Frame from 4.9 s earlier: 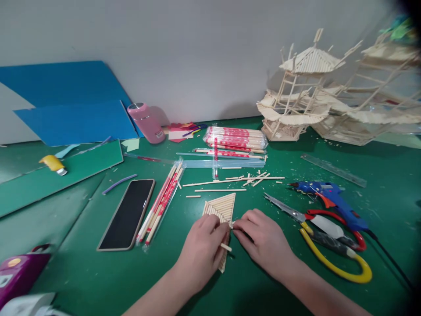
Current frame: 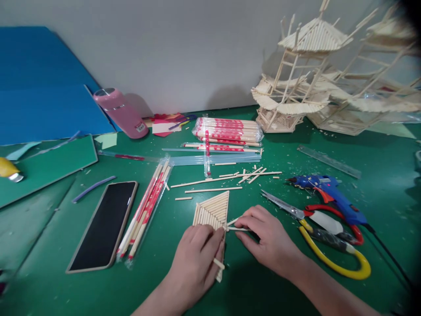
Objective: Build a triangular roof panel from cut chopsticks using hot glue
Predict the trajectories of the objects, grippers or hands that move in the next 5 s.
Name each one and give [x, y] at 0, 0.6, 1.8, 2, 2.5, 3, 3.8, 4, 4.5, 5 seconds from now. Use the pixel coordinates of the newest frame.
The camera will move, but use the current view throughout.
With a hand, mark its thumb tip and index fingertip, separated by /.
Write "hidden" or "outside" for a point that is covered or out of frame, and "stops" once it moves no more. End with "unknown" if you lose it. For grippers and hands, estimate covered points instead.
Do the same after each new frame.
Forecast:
blue hot glue gun: [327, 190] [327, 190] [327, 190] [327, 190] [327, 189] [333, 191] [283, 226] stops
short cut chopstick piece: [219, 264] [221, 264] [235, 259] [237, 259] [234, 265] [233, 273] stops
thin chopstick rib: [237, 229] [236, 233] [253, 239] [252, 240] [250, 246] stops
left hand: [220, 245]/[228, 231] [221, 245]/[228, 236] [235, 244]/[240, 232] [236, 241]/[240, 233] [232, 243]/[240, 235] [231, 249]/[241, 237] stops
right hand: [240, 232]/[237, 231] [242, 233]/[241, 240] [325, 210]/[325, 197] [336, 211]/[338, 199] [337, 208]/[342, 196] [332, 212]/[323, 205] [294, 257]/[289, 230] [296, 264]/[286, 232] [298, 256]/[286, 234] [300, 257]/[286, 245]

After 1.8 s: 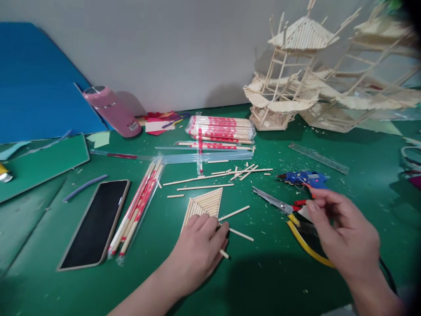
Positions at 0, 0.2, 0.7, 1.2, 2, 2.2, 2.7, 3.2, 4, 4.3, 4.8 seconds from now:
blue hot glue gun: [310, 181] [310, 181] [314, 185] [318, 186] [271, 221] [270, 222] stops
short cut chopstick piece: [224, 254] [225, 253] [222, 260] [221, 267] stops
thin chopstick rib: [241, 234] [241, 235] [239, 241] stops
right hand: [309, 205]/[310, 193] [320, 206]/[323, 194] [323, 203]/[328, 191] [317, 207]/[310, 200] [279, 250]/[276, 225] [281, 256]/[274, 227] [284, 249]/[274, 229] [285, 250]/[274, 239] [282, 253]/[273, 232] [279, 251]/[271, 229] [280, 246]/[273, 227]

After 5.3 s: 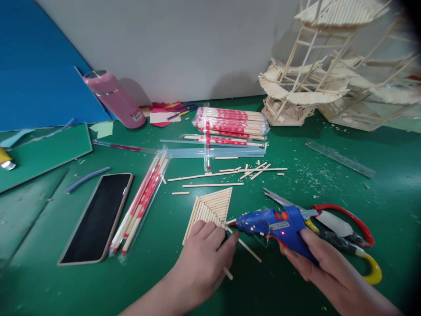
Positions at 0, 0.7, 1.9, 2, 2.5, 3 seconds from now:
chopstick roof panel: [212, 212] [212, 212] [211, 226] [210, 226] [210, 222] [204, 221]
blue hot glue gun: [282, 227] [281, 228] [276, 225] [276, 226] [287, 222] [330, 215]
short cut chopstick piece: [228, 273] [228, 273] [198, 297] [196, 300] [197, 298] [171, 304]
thin chopstick rib: [248, 248] [248, 248] [246, 244] [246, 244] [248, 229] [248, 209]
left hand: [230, 249]/[240, 237] [229, 247]/[239, 236] [203, 280]/[216, 245] [196, 272]/[213, 246] [200, 268]/[209, 254] [180, 254]/[194, 244]
right hand: [298, 261]/[286, 229] [297, 258]/[286, 233] [289, 251]/[280, 229] [289, 250]/[280, 228] [293, 241]/[282, 238] [329, 238]/[312, 238]

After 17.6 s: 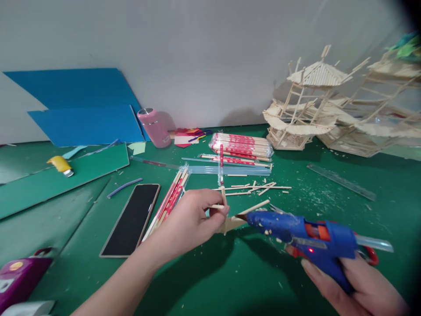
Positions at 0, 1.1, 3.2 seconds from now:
blue hot glue gun: [310, 241] [316, 222] hidden
right hand: [306, 257]/[300, 238] [314, 242]/[305, 242] unknown

